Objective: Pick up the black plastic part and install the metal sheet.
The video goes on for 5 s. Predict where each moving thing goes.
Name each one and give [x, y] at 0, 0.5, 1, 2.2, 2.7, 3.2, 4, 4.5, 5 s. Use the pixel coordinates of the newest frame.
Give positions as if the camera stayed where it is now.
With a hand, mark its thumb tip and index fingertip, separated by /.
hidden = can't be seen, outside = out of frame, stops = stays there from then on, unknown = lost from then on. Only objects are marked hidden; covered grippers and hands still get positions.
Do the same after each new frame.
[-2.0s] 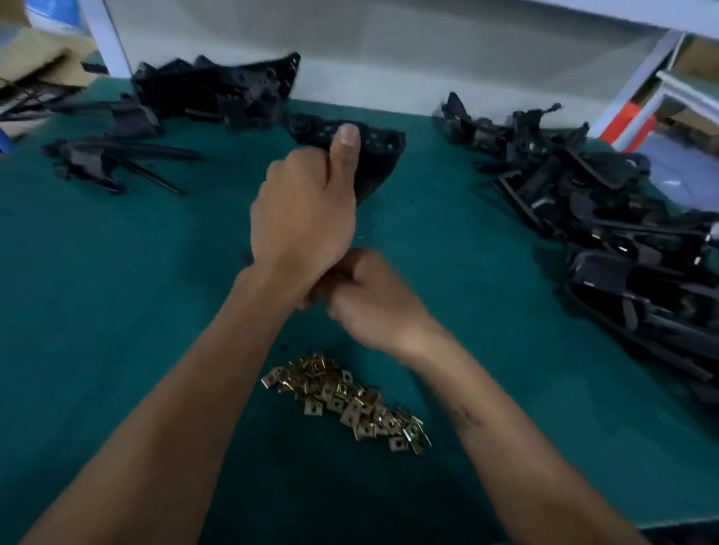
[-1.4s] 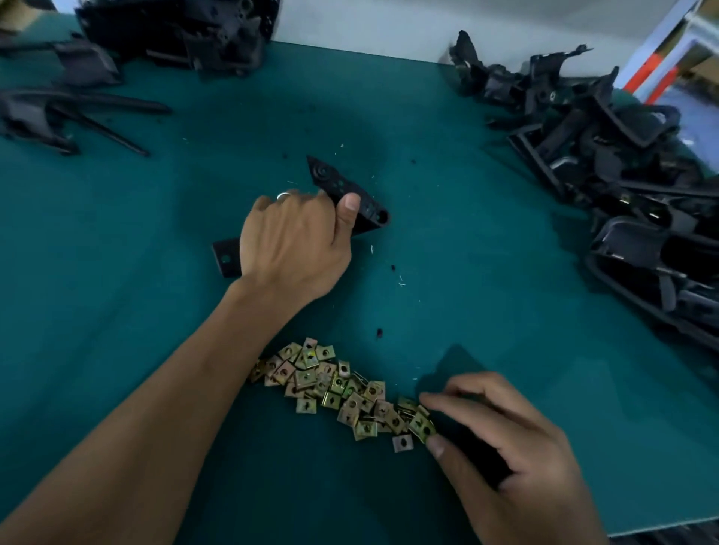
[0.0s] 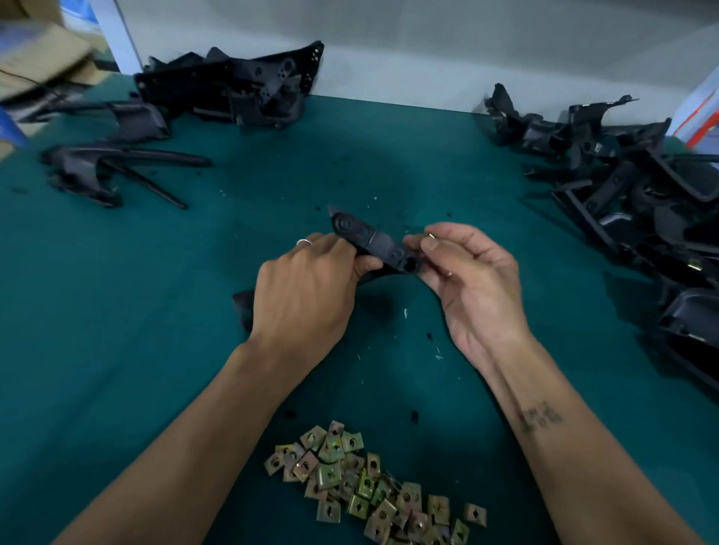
black plastic bracket: [354, 249] [364, 254] [363, 254] [366, 259] [363, 260] [360, 259] [355, 257] [364, 264] [366, 262]
brass metal clip: [430, 237] [426, 243] [430, 236] [412, 256] [410, 260] [405, 261] [392, 265] [400, 265] [402, 261]
brass metal clip: [475, 515] [475, 515] [475, 515] [475, 515] [475, 515] [475, 515] [475, 515] [475, 515] [473, 495]
left hand: [371, 252]/[340, 271] [385, 258]/[346, 276] [382, 257]/[347, 275] [388, 263]/[348, 280] [383, 261]/[348, 276] [355, 267]/[340, 279] [328, 270]/[329, 279] [379, 255]/[347, 273] [378, 254]/[342, 276]
right hand: [420, 248]/[426, 238] [430, 250]/[425, 230] [430, 248]/[425, 227] [415, 249]/[427, 247] [411, 256]/[417, 247] [406, 257]/[413, 251] [436, 256]/[396, 262] [488, 436]/[485, 419] [478, 503]/[474, 498]

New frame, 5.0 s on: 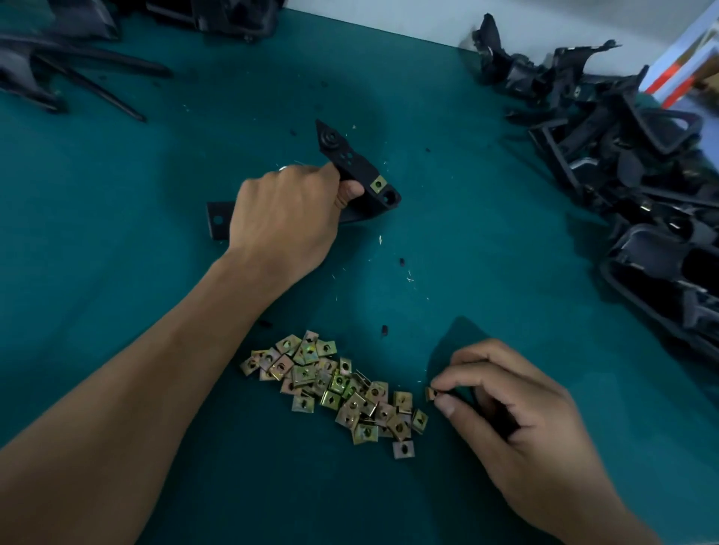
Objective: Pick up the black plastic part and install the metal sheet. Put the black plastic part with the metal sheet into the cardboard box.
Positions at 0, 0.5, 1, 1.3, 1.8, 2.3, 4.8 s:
black plastic bracket: [343, 183] [345, 186] [352, 190] [362, 198] [359, 196] [360, 200] outside
brass metal clip: [379, 183] [383, 194] [387, 203] [391, 215] [389, 212] [391, 215] outside
brass metal clip: [433, 393] [448, 181] [398, 165] [378, 163] [379, 173] [381, 172] outside
left hand: [354, 175]/[317, 197] [355, 178]/[319, 211] [359, 182]/[324, 212] [374, 193]/[337, 214] [367, 190]/[337, 210] [359, 192]/[334, 217] outside
right hand: [437, 396]/[434, 393] [444, 193]/[451, 180] [402, 163]/[392, 163] [378, 162]/[380, 159] [382, 174]/[387, 160] [383, 173]/[389, 167] outside

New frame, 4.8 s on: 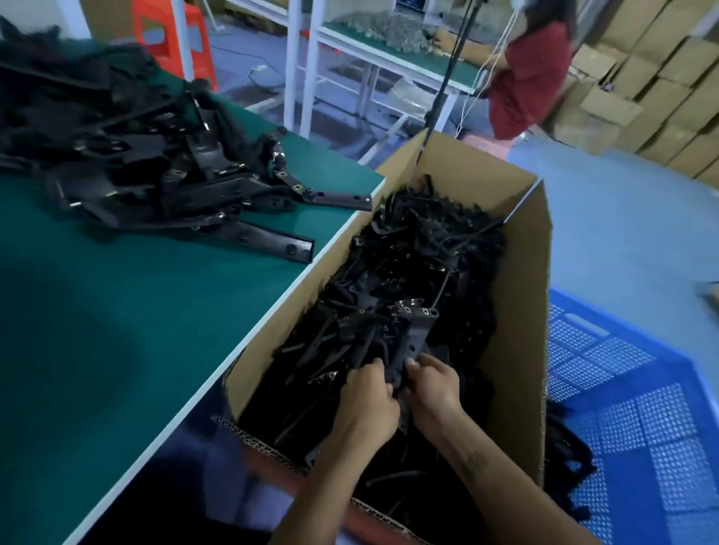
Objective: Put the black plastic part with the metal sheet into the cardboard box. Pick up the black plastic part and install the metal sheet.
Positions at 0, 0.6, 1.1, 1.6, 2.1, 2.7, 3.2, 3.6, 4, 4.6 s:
black plastic bracket: [409, 343] [401, 311] hidden hidden hidden hidden hidden hidden hidden hidden
left hand: [376, 368]/[372, 355] [340, 379]/[349, 358] outside unknown
right hand: [405, 365]/[399, 358] [392, 320]/[399, 323] unknown

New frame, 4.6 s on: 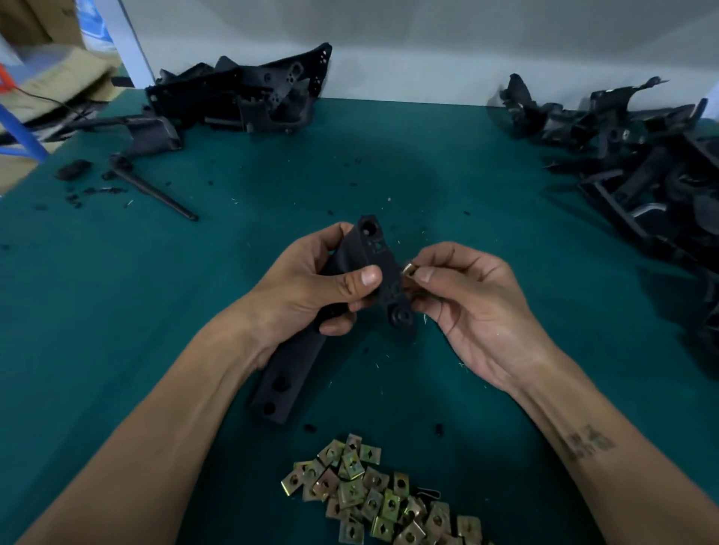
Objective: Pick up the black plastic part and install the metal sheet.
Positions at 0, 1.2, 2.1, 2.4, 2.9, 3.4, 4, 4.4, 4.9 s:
black plastic bracket: [326, 303] [334, 300] [330, 300] [327, 300] [329, 298] [328, 298] [328, 319] stops
brass metal clip: [410, 270] [405, 273] [404, 270] [398, 271] [399, 270] [395, 272] [396, 279] stops
brass metal clip: outside outside outside outside outside outside outside [501, 509] [473, 464]
left hand: [386, 275]/[373, 259] [385, 270]/[367, 252] [380, 264]/[361, 249] [379, 262]/[360, 247] [378, 262]/[358, 250] [379, 262]/[363, 249] [375, 259]/[371, 253] [376, 259]/[365, 262] [377, 260]/[370, 255]
right hand: [416, 277]/[414, 268] [412, 273]/[414, 269] [414, 268]/[415, 264] [409, 271]/[413, 268] [406, 268]/[420, 275] [425, 265]/[405, 276] outside/[511, 507] [512, 524]/[517, 532] [489, 471]/[482, 469]

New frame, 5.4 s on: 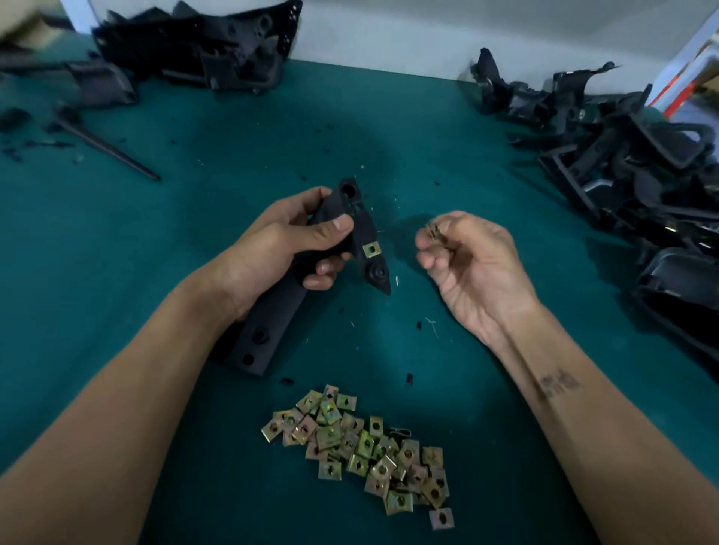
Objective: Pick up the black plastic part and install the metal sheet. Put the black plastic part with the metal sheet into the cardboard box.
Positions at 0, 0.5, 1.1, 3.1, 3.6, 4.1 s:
black plastic bracket: [306, 270] [307, 271] [311, 273] [318, 228] outside outside
brass metal clip: [372, 249] [373, 258] [377, 263] [354, 154] outside hidden
brass metal clip: [433, 231] [391, 216] [379, 211] [316, 129] outside hidden
left hand: [350, 223]/[343, 223] [347, 218]/[354, 227] [354, 220]/[356, 219] [301, 146]/[342, 170] unknown
right hand: [433, 228]/[440, 235] [386, 225]/[390, 215] [389, 218]/[379, 205] [408, 214]/[398, 209] outside outside

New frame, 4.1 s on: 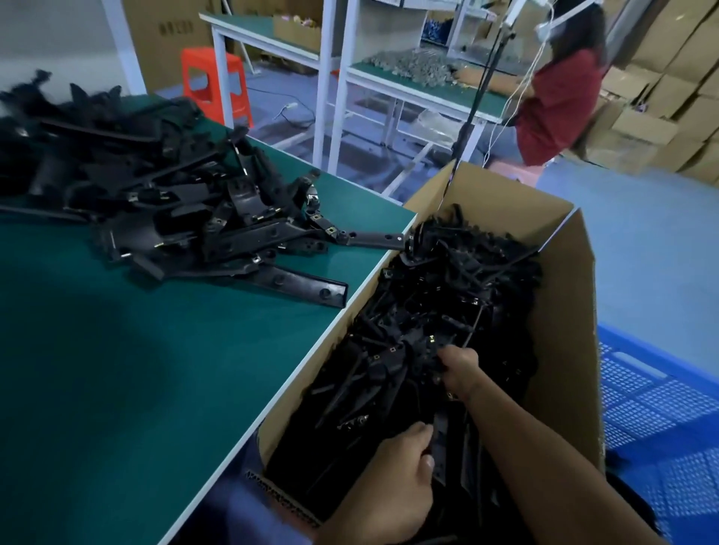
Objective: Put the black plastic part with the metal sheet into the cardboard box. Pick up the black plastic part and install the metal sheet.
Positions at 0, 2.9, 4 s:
left hand: [427, 443]/[428, 405] outside outside

